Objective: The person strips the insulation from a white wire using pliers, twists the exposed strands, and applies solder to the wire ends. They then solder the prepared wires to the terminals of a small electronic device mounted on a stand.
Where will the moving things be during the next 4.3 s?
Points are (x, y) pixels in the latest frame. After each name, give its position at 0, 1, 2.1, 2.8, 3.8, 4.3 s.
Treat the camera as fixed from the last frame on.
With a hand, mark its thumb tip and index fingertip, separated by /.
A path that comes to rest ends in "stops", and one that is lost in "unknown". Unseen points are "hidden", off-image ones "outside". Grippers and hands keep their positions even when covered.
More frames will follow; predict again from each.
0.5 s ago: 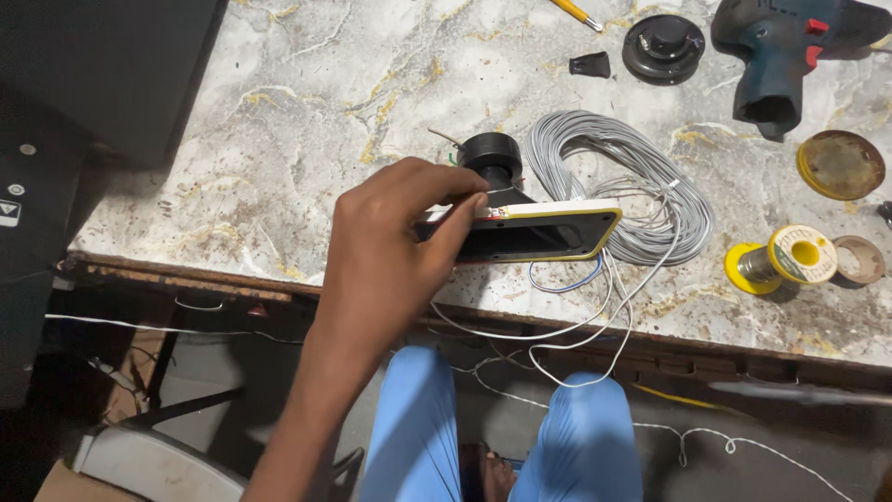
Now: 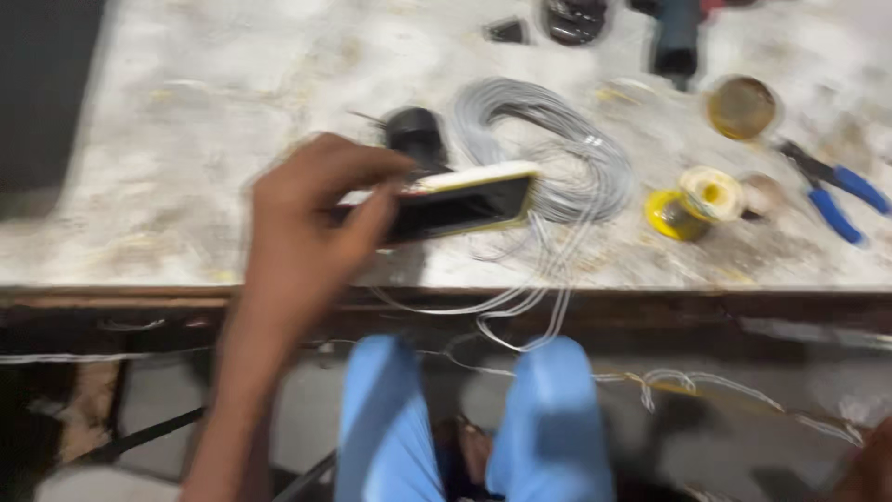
blue-handled soldering iron: hidden (875, 244) hidden (676, 120) (573, 115) (577, 100)
left hand: (393, 184)/(405, 157) (385, 183)/(377, 165) (392, 185)/(394, 164) (402, 184)/(404, 163) stops

